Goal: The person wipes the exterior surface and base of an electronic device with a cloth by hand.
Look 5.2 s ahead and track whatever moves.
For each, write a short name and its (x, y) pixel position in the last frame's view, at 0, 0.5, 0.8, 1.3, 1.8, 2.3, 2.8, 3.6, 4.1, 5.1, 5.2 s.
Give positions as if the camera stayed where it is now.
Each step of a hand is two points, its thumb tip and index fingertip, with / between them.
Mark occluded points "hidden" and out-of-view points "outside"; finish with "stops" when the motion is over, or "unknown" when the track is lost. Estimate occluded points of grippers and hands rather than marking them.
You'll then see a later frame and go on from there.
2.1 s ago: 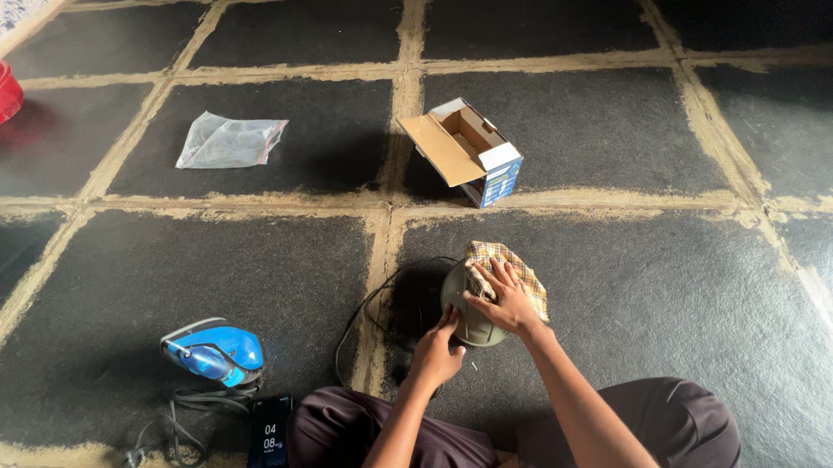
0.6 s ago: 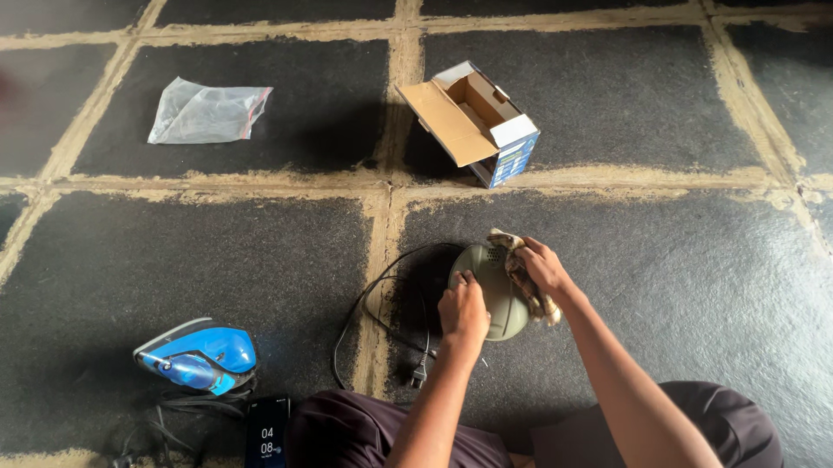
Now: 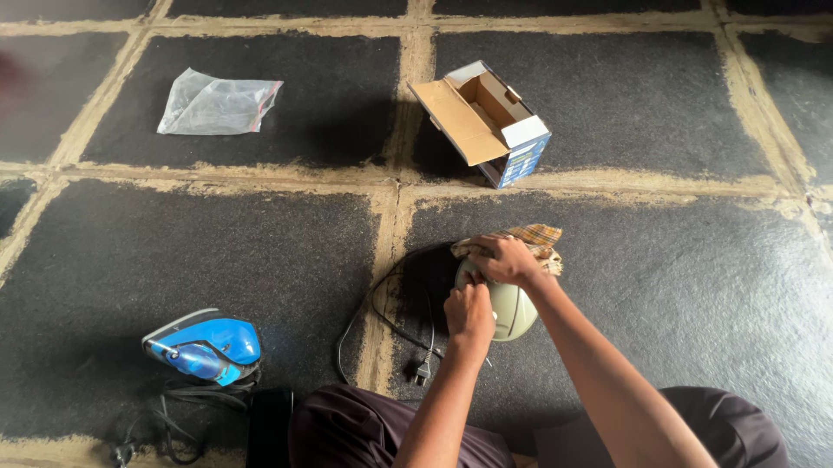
olive-green domed electronic device: (501, 302) (500, 308) (495, 305) (498, 294) (498, 293) (494, 292) (496, 293) (496, 293) (503, 298) (488, 286) (486, 285)
yellow-brown plaid cloth: (523, 247) (514, 255) (527, 265) (523, 271) (541, 295) (533, 301) (528, 336) (525, 283) (531, 290) stops
left hand: (487, 302)/(477, 287) (491, 312)/(478, 286) (489, 313)/(475, 280) (486, 314)/(470, 271) (484, 307)/(469, 270) (478, 298)/(467, 272) (486, 315)/(469, 270) (514, 318)/(467, 302) (510, 322)/(487, 270) (510, 304)/(472, 267) (509, 302)/(468, 269)
right hand: (474, 257)/(472, 244) (478, 274)/(470, 251) (489, 273)/(488, 250) (531, 254)/(520, 246) (554, 289)/(541, 277) (531, 285)/(539, 265) (529, 314)/(537, 292) (517, 275)/(513, 263) (526, 281)/(524, 270) (517, 283)/(519, 267) (516, 280)/(516, 265)

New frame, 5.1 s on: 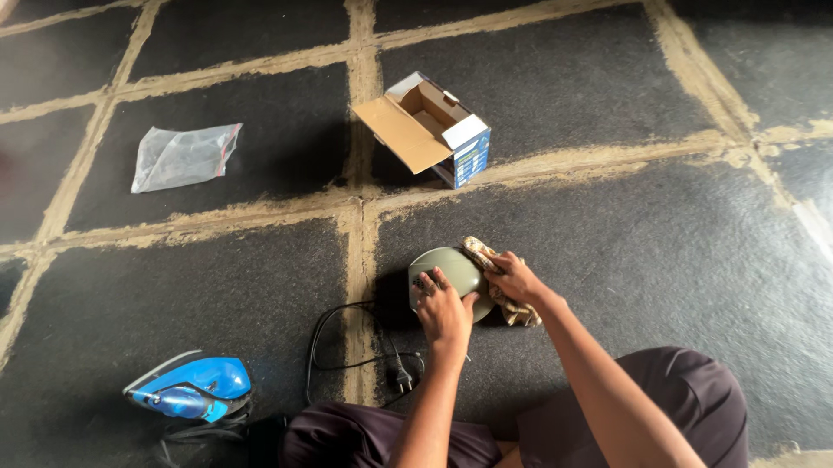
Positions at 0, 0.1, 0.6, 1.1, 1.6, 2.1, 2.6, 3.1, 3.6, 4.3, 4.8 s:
yellow-brown plaid cloth: (500, 283) (496, 281) (499, 305) (485, 329) (452, 345) (438, 346) (467, 329) (490, 315) (485, 267) (427, 244) (463, 250)
left hand: (475, 295)/(434, 266) (475, 294)/(431, 269) (471, 293)/(428, 268) (454, 304)/(433, 291) (451, 304)/(430, 292) (451, 304)/(431, 295) (453, 307)/(430, 294) (452, 307)/(429, 297) (452, 300)/(430, 275) (449, 291)/(439, 279) (427, 312)/(418, 299)
right hand: (486, 274)/(488, 258) (484, 271)/(484, 257) (490, 285)/(495, 271) (484, 308)/(489, 299) (455, 332)/(467, 321) (412, 328)/(446, 322) (461, 332)/(487, 318) (497, 291)/(496, 275) (481, 253)/(468, 241) (418, 267)/(402, 270) (445, 277)/(424, 260)

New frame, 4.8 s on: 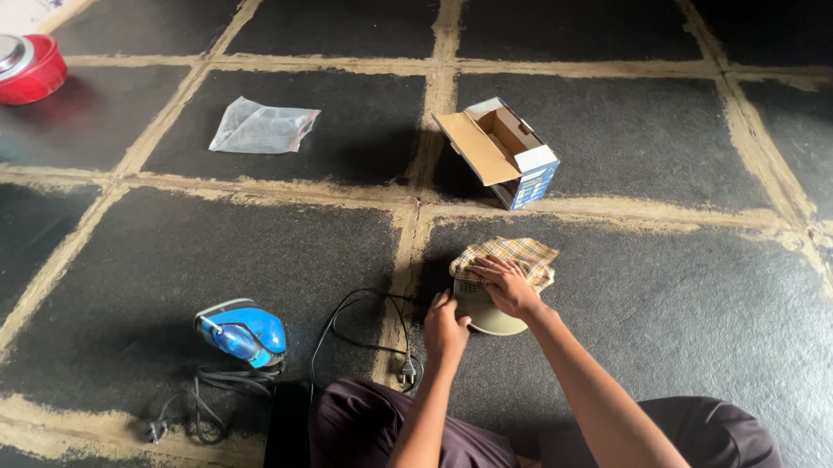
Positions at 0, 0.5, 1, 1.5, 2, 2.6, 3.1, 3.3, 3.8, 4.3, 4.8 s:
olive-green domed electronic device: (489, 304) (479, 307) (481, 283) (489, 287) (491, 294) (487, 302) stops
yellow-brown plaid cloth: (509, 263) (503, 274) (516, 298) (521, 314) (508, 280) (519, 270) (540, 284) (540, 290) (508, 270) (531, 272) (513, 264)
left hand: (466, 313)/(459, 299) (462, 314)/(453, 299) (456, 313)/(454, 313) (448, 315)/(450, 304) (458, 312)/(455, 309) stops
right hand: (486, 285)/(469, 265) (477, 302)/(458, 283) (495, 342)/(468, 314) (510, 358)/(480, 325) (472, 310)/(460, 285) (478, 285)/(471, 266) (502, 283)/(500, 261) (500, 290)/(496, 270) (468, 295)/(457, 278) (494, 270)/(490, 258) (481, 275)/(472, 265)

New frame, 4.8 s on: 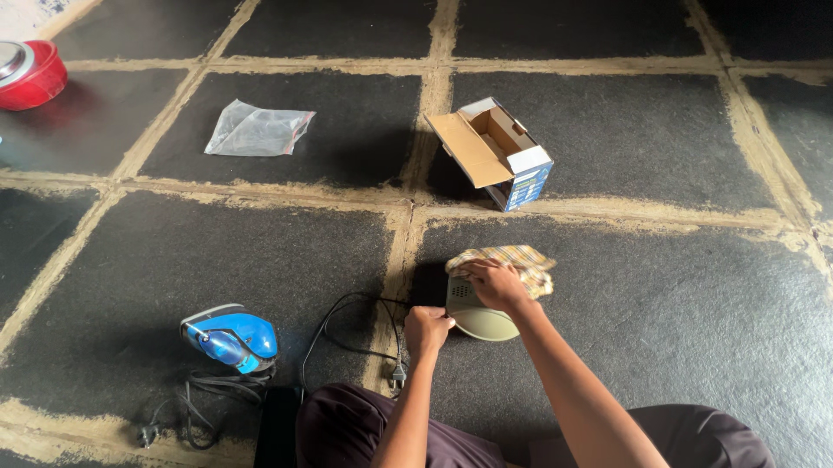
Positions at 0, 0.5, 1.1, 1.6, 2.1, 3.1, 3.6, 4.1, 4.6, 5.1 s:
yellow-brown plaid cloth: (506, 266) (483, 274) (511, 308) (540, 300) (536, 319) (468, 380) (449, 367) (474, 366) (533, 355) (510, 306)
left hand: (451, 320)/(441, 310) (451, 320)/(447, 315) (447, 319)/(445, 312) (450, 319)/(442, 309) (450, 300)/(452, 278) (469, 317)/(457, 298) (468, 309)/(460, 298) (466, 308)/(458, 301) (468, 312)/(458, 299) (457, 297)/(457, 298)
right hand: (475, 278)/(465, 267) (451, 308)/(439, 298) (467, 344)/(469, 309) (512, 296)/(509, 278) (523, 300)/(530, 284) (470, 351)/(475, 346) (447, 348)/(454, 332) (477, 359)/(477, 339) (531, 330)/(535, 315) (479, 298)/(469, 281)

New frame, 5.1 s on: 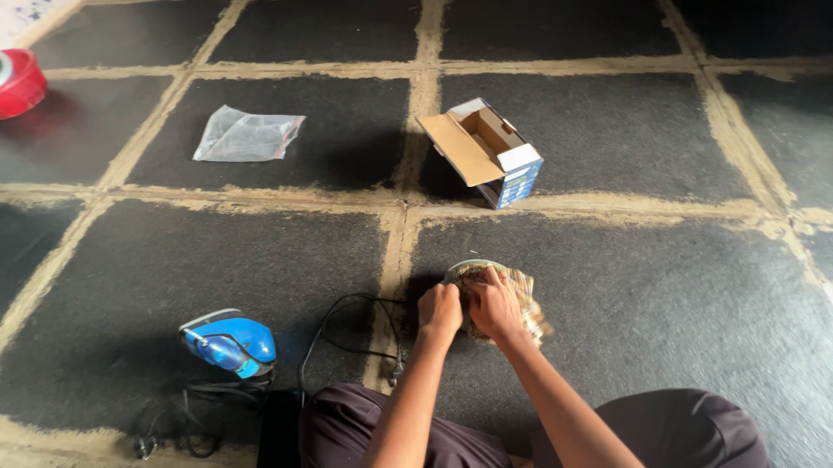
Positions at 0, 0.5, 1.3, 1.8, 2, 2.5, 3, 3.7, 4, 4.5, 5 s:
olive-green domed electronic device: (474, 289) (479, 307) (477, 300) (483, 305) (483, 305) (481, 294) (480, 293) (487, 308) (479, 292) (479, 301) (480, 302)
yellow-brown plaid cloth: (505, 303) (505, 278) (519, 321) (520, 357) (515, 359) (516, 310) (517, 309) (510, 284) (513, 305) (521, 287) (537, 319)
left hand: (453, 297)/(453, 297) (462, 305)/(454, 302) (462, 306)/(454, 294) (460, 314)/(452, 306) (460, 317)/(452, 307) (442, 304)/(446, 287) (450, 306)/(448, 286) (440, 310)/(436, 298) (442, 310)/(437, 302) (448, 309)/(441, 306) (453, 308)/(446, 298)
right hand: (475, 296)/(465, 280) (460, 267)/(461, 262) (513, 285)/(517, 278) (518, 323)/(524, 315) (495, 323)/(501, 310) (465, 296)/(461, 290) (464, 305)/(459, 292) (459, 287)/(449, 284) (459, 310)/(452, 293) (466, 276)/(467, 266) (515, 286)/(518, 279)

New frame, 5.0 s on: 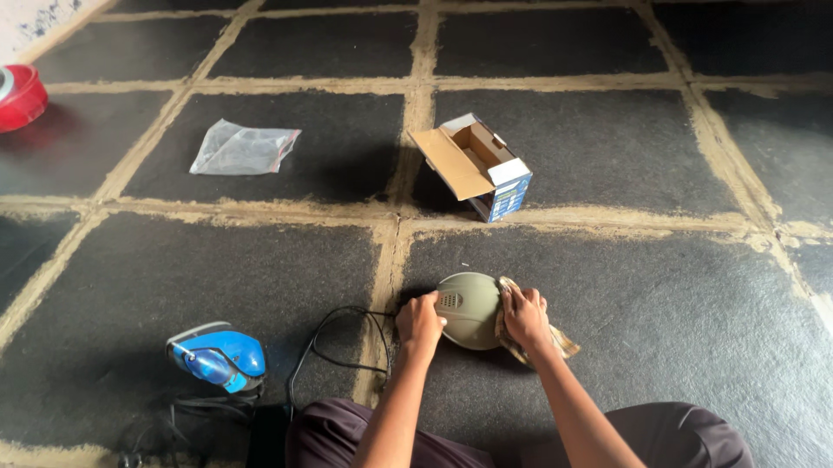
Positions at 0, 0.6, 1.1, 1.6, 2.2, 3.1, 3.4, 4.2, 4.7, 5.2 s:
olive-green domed electronic device: (471, 311) (476, 312) (475, 312) (476, 314) (476, 314) (489, 313) (495, 314) (486, 285) (493, 284) (486, 293)
yellow-brown plaid cloth: (528, 328) (526, 380) (495, 396) (482, 375) (537, 370) (541, 363) (548, 358) (537, 356) stops
left hand: (444, 317)/(436, 306) (440, 298)/(437, 309) (434, 314)/(435, 311) (444, 319)/(437, 310) (444, 319)/(442, 315) (494, 349)/(457, 322) (465, 344)/(452, 318) (511, 318)/(479, 266) (515, 322)/(491, 252) (507, 310)/(460, 256)
right hand: (506, 294)/(510, 287) (504, 342)/(510, 351) (458, 357)/(464, 363) (434, 352)/(435, 343) (515, 354)/(521, 335) (570, 350)/(576, 349) (587, 352)/(573, 349) (563, 350)/(558, 343) (554, 350)/(552, 344) (553, 346)/(552, 341)

